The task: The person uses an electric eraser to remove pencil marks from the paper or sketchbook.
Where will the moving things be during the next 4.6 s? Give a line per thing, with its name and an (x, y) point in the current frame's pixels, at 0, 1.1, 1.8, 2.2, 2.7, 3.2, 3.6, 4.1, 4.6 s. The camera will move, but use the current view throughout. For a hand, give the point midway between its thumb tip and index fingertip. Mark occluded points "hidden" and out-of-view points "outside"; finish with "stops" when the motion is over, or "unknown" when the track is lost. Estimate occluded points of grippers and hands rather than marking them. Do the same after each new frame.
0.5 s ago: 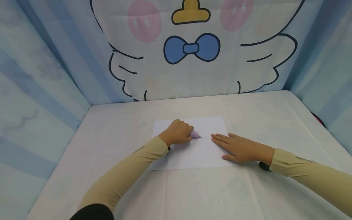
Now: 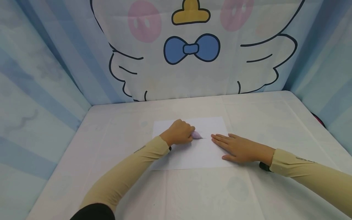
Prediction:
purple electric eraser: (195, 135) (200, 135) (200, 135) (194, 135) (188, 135) (189, 135) (184, 133) (154, 129) hidden
left hand: (189, 135) (194, 134) (194, 134) (188, 134) (182, 134) (183, 135) (181, 134) (154, 131) unknown

